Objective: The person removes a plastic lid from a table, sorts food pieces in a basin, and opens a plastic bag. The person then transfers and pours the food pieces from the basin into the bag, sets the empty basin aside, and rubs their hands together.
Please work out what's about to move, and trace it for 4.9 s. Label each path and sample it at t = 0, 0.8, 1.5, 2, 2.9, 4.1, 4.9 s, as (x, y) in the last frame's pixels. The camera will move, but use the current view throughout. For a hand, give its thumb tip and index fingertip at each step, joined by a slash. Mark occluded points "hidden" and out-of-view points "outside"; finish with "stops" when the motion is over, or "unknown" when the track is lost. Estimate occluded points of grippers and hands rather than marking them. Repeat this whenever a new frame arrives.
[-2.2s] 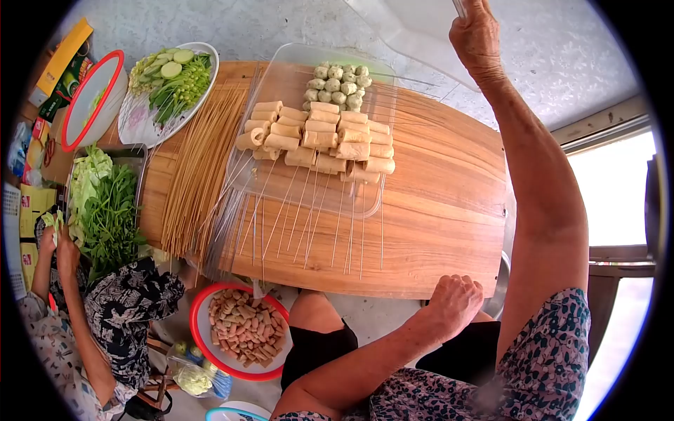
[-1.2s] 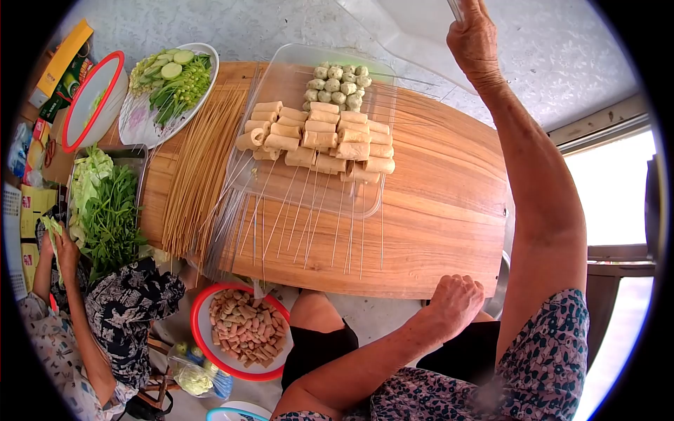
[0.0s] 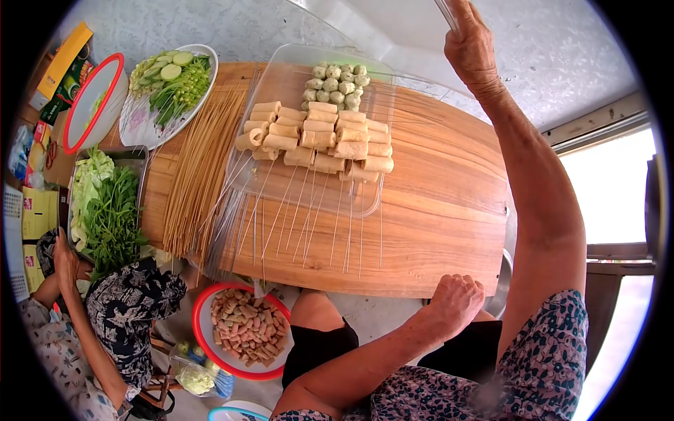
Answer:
clear plastic tray-like lid: (392, 23) (397, 34) (561, 152) (467, 234) (447, 211) (457, 194) (451, 186)
left hand: (464, 304)/(465, 293) (464, 306)/(465, 294) (460, 305)/(450, 298) (478, 323)/(468, 320) (458, 307)/(456, 299) (301, 394)/(302, 396) (290, 372)/(290, 372)
right hand: (468, 29)/outside (475, 25)/outside (585, 209)/(604, 197) (475, 295)/(491, 284) (460, 275)/(447, 271) (463, 253)/(452, 252) (460, 246)/(454, 244)

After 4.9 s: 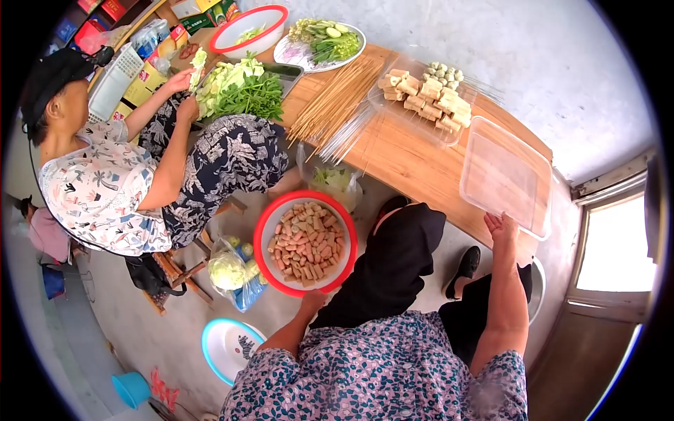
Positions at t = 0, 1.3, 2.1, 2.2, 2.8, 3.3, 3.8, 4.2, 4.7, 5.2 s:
clear plastic tray-like lid: (505, 176) (520, 159) (519, 152) (509, 141) stops
left hand: (322, 300)/(321, 301) (327, 289)/(323, 292) (330, 278)/(324, 280) (331, 278)/(325, 280) (327, 290)/(324, 295) (297, 289)/(296, 292) (288, 286)/(291, 285) (295, 274)/(294, 275) (309, 272)/(306, 271) (303, 295)/(302, 292)
right hand: (505, 212)/(501, 213) (511, 187)/(509, 186) (510, 168)/(509, 165) (496, 165)/(494, 162) (520, 185)/(514, 182) (522, 210)/(517, 207) (523, 211)/(518, 211) (525, 213)/(521, 211) (357, 212)/(354, 212) (372, 261)/(368, 257)

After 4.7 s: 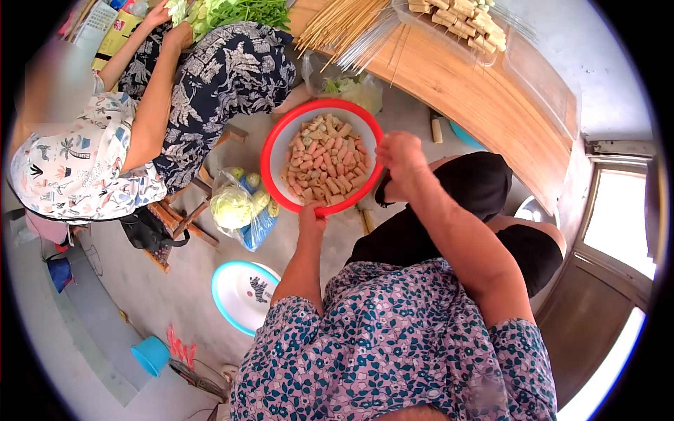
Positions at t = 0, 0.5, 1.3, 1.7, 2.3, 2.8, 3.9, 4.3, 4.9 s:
red-rimmed basin of food pieces: (322, 157) (328, 174) (340, 169) (373, 129) (585, 140) (536, 170) (525, 151) stops
left hand: (320, 200)/(317, 199) (315, 227)/(314, 223) (315, 234)/(312, 233) (316, 235)/(313, 217) (558, 178)/(556, 130) (509, 177)/(506, 163) (496, 182)/(489, 171) (482, 213)/(477, 199) (472, 215)/(470, 204)
right hand: (381, 133)/(377, 133) (392, 189)/(388, 184) (383, 168)/(386, 167) (445, 160)/(440, 131) (596, 232)/(601, 216) (547, 232)/(551, 225) (552, 235)/(565, 240) (555, 220)/(571, 213) (490, 89)/(503, 62)

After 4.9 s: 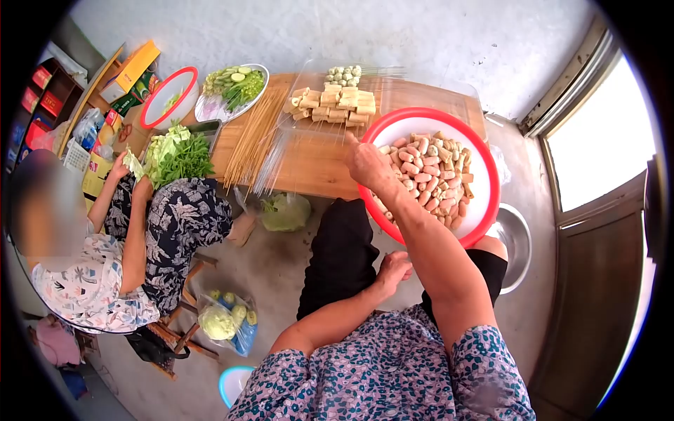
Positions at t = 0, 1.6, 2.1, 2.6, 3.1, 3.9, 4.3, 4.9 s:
left hand: (410, 263)/(409, 253) (410, 266)/(410, 259) (409, 266)/(406, 258) (411, 263)/(411, 256) (414, 260)/(405, 245) (417, 255)/(416, 245) (414, 272)/(413, 264) (415, 274)/(414, 267)

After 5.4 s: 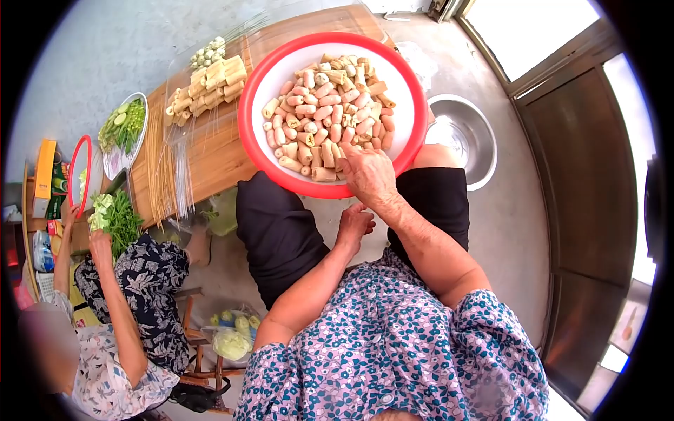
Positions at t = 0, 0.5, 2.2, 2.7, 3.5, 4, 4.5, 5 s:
right hand: (343, 162)/(346, 145) (342, 160)/(346, 135) (291, 275)/(273, 263) unknown

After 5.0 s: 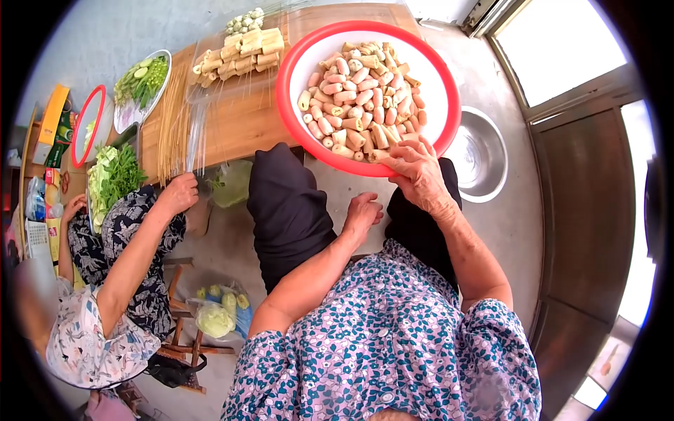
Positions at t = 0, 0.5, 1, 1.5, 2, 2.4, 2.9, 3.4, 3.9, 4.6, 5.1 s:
left hand: (380, 205)/(377, 196) (388, 203)/(384, 194) (390, 197)/(394, 193) (389, 197)/(391, 197) (383, 203)/(382, 194) (380, 198)/(379, 191) (371, 183)/(377, 177) (293, 67)/(296, 65) (326, 46)/(326, 48) (334, 38)/(336, 38) (338, 37)/(340, 38)
right hand: (393, 181)/(385, 161) (407, 142)/(407, 131) (380, 179)/(382, 170) (381, 176)/(382, 169) (397, 161)/(400, 153) (396, 158)/(397, 151) (400, 160)/(400, 152) (431, 140)/(429, 134) (394, 121)/(385, 110) (384, 87)/(377, 78) (382, 87)/(375, 89)

